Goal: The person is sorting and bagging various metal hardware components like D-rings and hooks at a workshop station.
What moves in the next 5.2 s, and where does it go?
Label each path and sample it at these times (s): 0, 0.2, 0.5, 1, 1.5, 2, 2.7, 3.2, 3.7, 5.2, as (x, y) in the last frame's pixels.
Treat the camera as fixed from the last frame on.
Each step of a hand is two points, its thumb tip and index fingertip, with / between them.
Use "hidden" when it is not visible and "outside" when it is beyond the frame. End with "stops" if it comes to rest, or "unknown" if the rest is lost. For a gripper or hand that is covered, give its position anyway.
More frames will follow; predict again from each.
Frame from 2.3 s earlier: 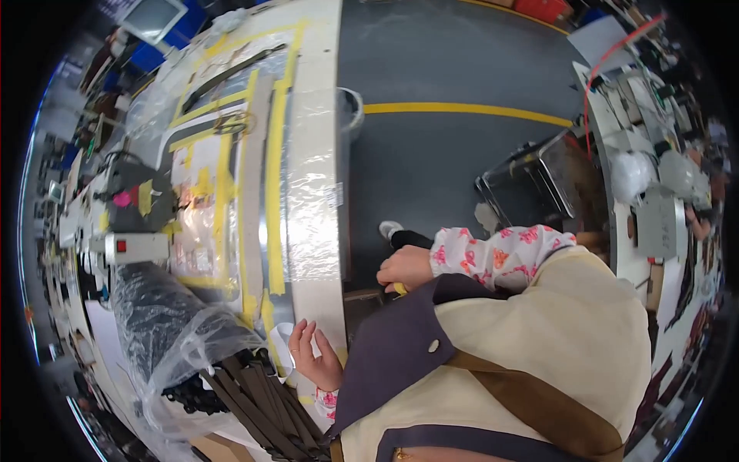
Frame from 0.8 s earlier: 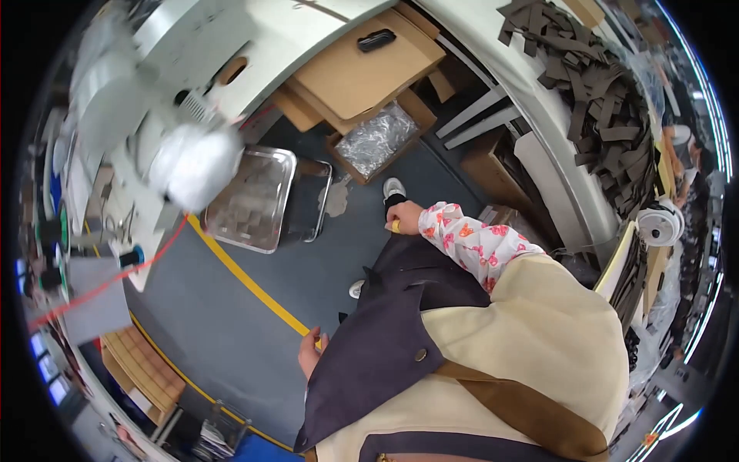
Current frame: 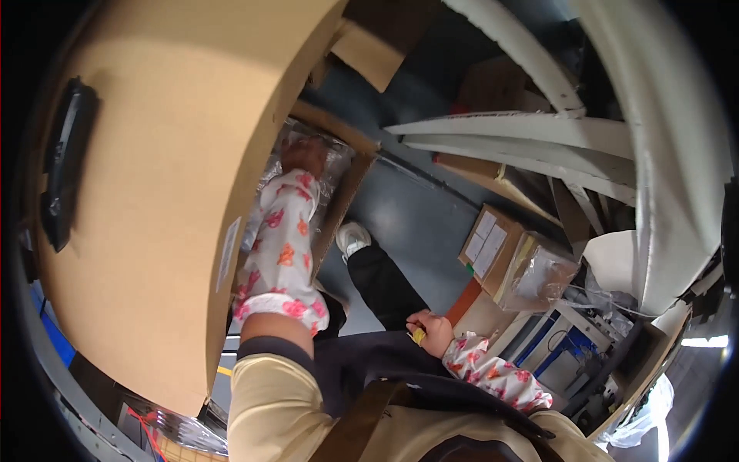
labelled clear bag of metal rings: (288, 209) (288, 209) (288, 209) (288, 209) (288, 209) (289, 212) (417, 420) outside outside hidden
small cardboard box of empty bags: (514, 260) (514, 260) (514, 260) (514, 260) (514, 260) (514, 260) (514, 260) (514, 260) hidden (533, 277)
left hand: (325, 157)/(316, 138) (295, 235)/(292, 233) (293, 157)/(272, 151) (274, 246)/(265, 225) (292, 163)/(271, 159) (323, 215)/(310, 224) outside unknown
right hand: (411, 322)/(412, 317) (406, 326)/(409, 324) (399, 333)/(402, 333) (396, 331)/(400, 330) (398, 331)/(402, 332) (383, 337)/(387, 337) (436, 329)/(393, 318) outside outside (530, 291)/(531, 286)

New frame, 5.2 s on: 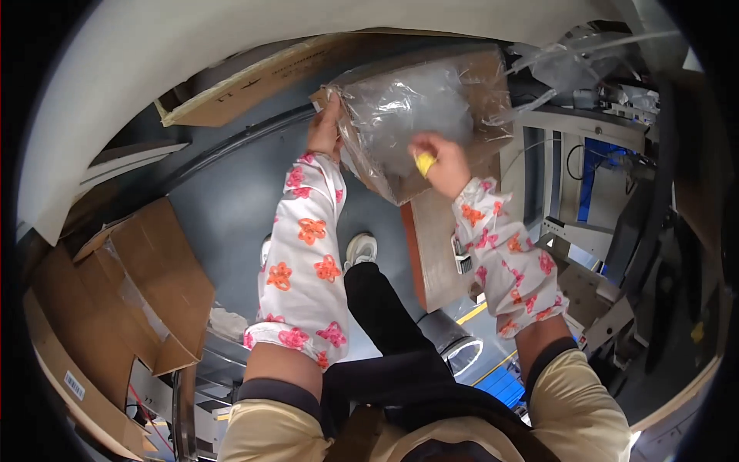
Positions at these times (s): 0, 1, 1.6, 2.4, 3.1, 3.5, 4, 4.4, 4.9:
empty clear bag with white label: hidden hidden hidden hidden (363, 372) (404, 206) (372, 163) (320, 211) (412, 274)
large clear plastic cover sheet: (416, 115) (475, 162) (483, 176) (478, 188) (434, 152) (378, 111) (431, 90) (412, 119) (407, 162)
small cardboard box of empty bags: (416, 125) (423, 129) (423, 129) (423, 129) (423, 129) (423, 129) (423, 129) (419, 126) (419, 161)
left hand: (333, 97)/(336, 104) (401, 102)/(387, 105) (372, 104)/(361, 105) (397, 105)/(388, 104) (312, 275)/(334, 283) (345, 148)/(347, 144) (305, 120)/(308, 115) (300, 144)/(300, 137) (352, 223)/(356, 223)
right hand: (411, 152)/(412, 142) (495, 176)/(489, 167) (507, 178)/(507, 166) (512, 174)/(516, 164) (470, 108)/(475, 101) (390, 95)/(391, 80) (511, 48)/(510, 43) outside (512, 166)/(511, 166)

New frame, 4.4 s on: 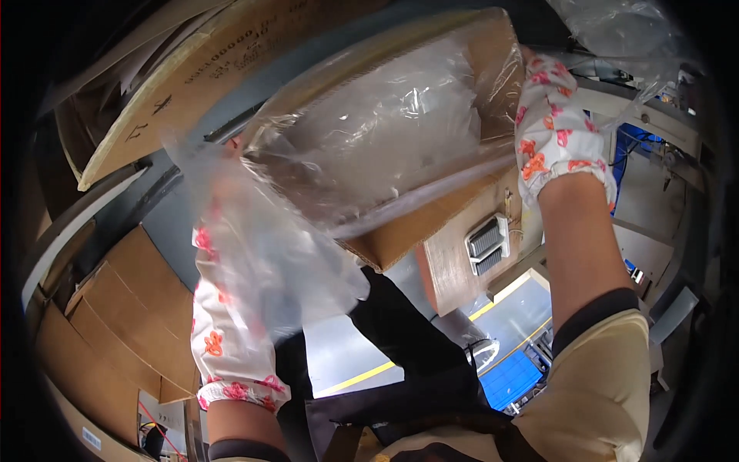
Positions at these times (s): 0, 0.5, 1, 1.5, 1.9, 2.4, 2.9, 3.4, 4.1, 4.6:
empty clear bag with white label: (283, 254) (395, 328) (421, 318) (423, 341) (416, 335) (406, 305) (403, 296) (354, 346) hidden (589, 458)
large clear plastic cover sheet: (387, 121) (378, 187) (380, 201) (380, 211) (380, 206) (378, 189) (360, 190) (372, 172) hidden hidden
small cardboard box of empty bags: (387, 139) (383, 199) (383, 199) (383, 199) (383, 199) (383, 199) (383, 199) (383, 199) hidden hidden
left hand: (248, 178)/(248, 168) (315, 275)/(319, 273) (333, 281)/(342, 268) (346, 305)/(351, 304) (348, 297)/(350, 295) (333, 286)/(334, 290) (343, 285)/(343, 288) (303, 355)/(315, 366) unknown
right hand: outside (514, 168)/(512, 168) (469, 210)/(467, 207) (447, 228)/(445, 232) (428, 251)/(428, 250) (388, 185)/(417, 147) (411, 160)/(413, 133) (438, 279)/(442, 251) unknown

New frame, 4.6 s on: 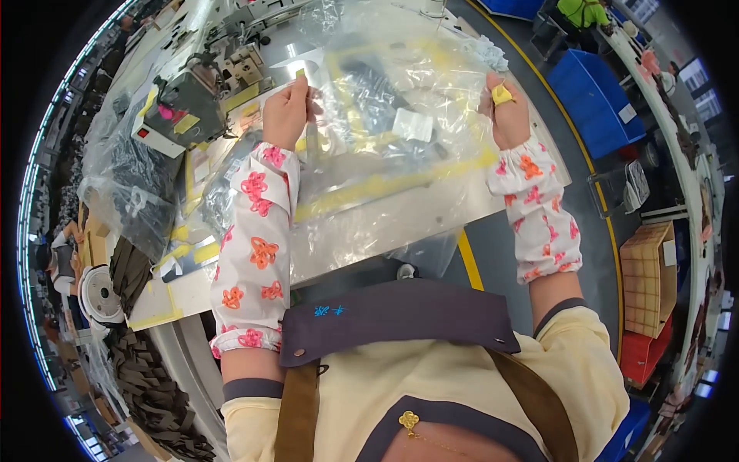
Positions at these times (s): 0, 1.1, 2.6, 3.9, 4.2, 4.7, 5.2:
labelled clear bag of metal rings: (229, 185) (229, 185) (229, 185) (238, 195) (230, 201) (227, 205) (233, 212)
empty clear bag with white label: (398, 121) (408, 101) (386, 79) (334, 110) stops
black thread snips: hidden (322, 121) (322, 121) (262, 190) (235, 213) (232, 212) (240, 254)
left hand: (307, 85)/(313, 97) (338, 132)/(336, 147) (380, 122)/(365, 104) (236, 242)/(217, 224) (231, 246)/(228, 234) (248, 257)/(249, 260) (254, 264)/(255, 265)
right hand: (487, 79)/(481, 86) (481, 84)/(480, 86) (389, 62)/(400, 60) (278, 201)/(274, 200) (247, 204)/(252, 218) (244, 215)/(254, 225) (259, 241)/(270, 270)

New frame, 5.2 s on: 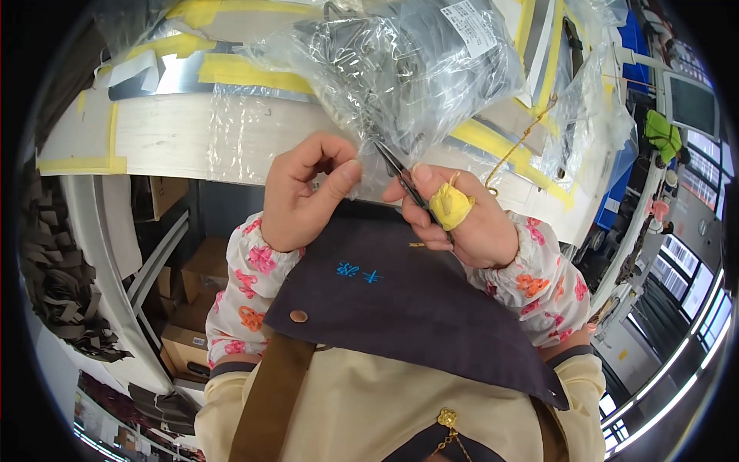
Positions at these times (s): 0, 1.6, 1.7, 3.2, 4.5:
labelled clear bag of metal rings: (410, 72) (387, 76) (388, 76) (398, 117) (394, 87)
black thread snips: (404, 179) (430, 15) (435, 19) (330, 29) outside
left hand: (354, 167)/(350, 165) (349, 131)/(357, 107) (351, 131)/(358, 107) (348, 141)/(339, 118) (343, 159)/(340, 119)
right hand: (425, 161)/(392, 201) (407, 16)/(433, 14) (410, 15)/(436, 13) (330, 63)/(365, 31) (383, 14)/(409, 8)

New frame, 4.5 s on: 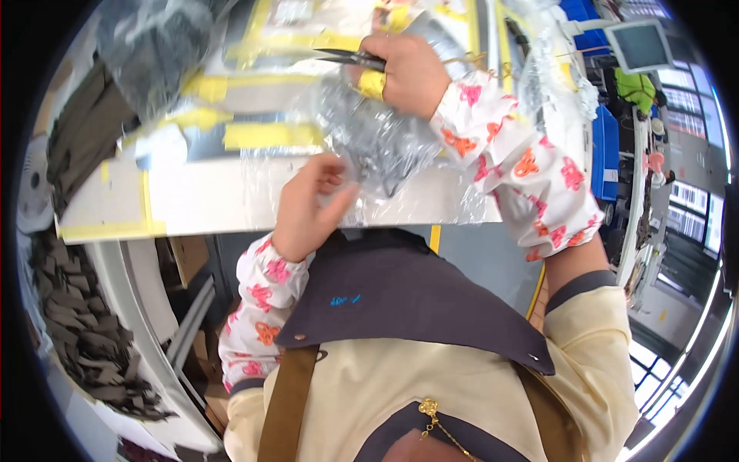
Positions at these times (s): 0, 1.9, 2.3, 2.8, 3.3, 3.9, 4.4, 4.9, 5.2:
labelled clear bag of metal rings: (375, 127) (399, 86) (381, 90) (501, 81) (548, 90) (555, 69) (530, 80) (530, 106) (572, 106)
black thread snips: (356, 58) (508, 165) stops
left hand: (351, 194)/(341, 163) (314, 136)/(288, 115) (305, 128)/(296, 107) (375, 92)/(373, 73) (393, 63)/(375, 40) (377, 60)/(361, 34) (444, 123)/(426, 93) (452, 104)/(457, 104) (420, 87)/(426, 66)
right hand: (351, 73)/(368, 62) (535, 102)/(543, 83) (435, 48)/(425, 62) (584, 48)/(577, 80) (659, 54)/(656, 84) (655, 80)/(652, 99) (600, 54)/(593, 65) (600, 92)/(591, 112) (657, 50)/(635, 42)

